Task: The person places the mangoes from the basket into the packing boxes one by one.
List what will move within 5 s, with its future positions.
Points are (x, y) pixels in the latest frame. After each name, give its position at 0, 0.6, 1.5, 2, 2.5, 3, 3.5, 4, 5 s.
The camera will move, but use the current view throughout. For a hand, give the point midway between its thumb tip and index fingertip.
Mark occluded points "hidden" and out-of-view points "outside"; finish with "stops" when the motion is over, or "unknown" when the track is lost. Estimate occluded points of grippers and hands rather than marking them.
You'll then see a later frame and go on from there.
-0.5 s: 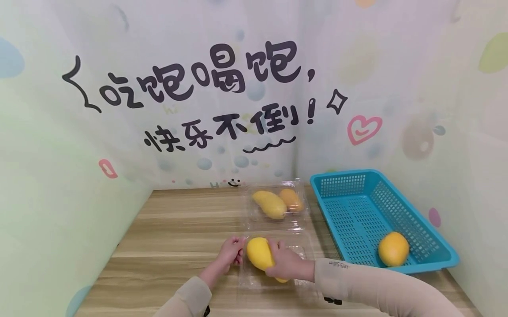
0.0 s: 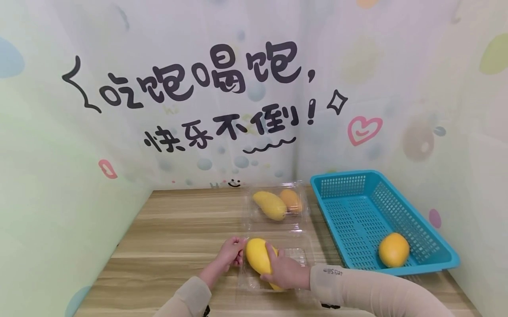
small orange mango: (394, 250) (394, 250) (393, 252) (391, 248) (381, 240) (372, 234) (355, 206) (327, 199) (292, 243)
right hand: (263, 259) (272, 242) (379, 239) (378, 239) unknown

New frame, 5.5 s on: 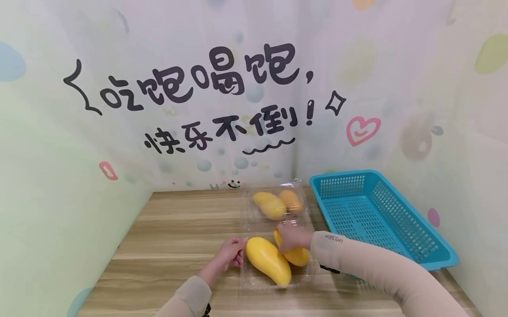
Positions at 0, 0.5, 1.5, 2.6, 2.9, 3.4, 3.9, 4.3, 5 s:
left hand: (245, 242) (245, 242) (244, 242) (241, 246) (242, 247) (242, 261) (245, 276) (244, 275) (248, 277)
right hand: (277, 241) (280, 224) (305, 183) (306, 235) (304, 244) (304, 247) (309, 245) (312, 256) (312, 265)

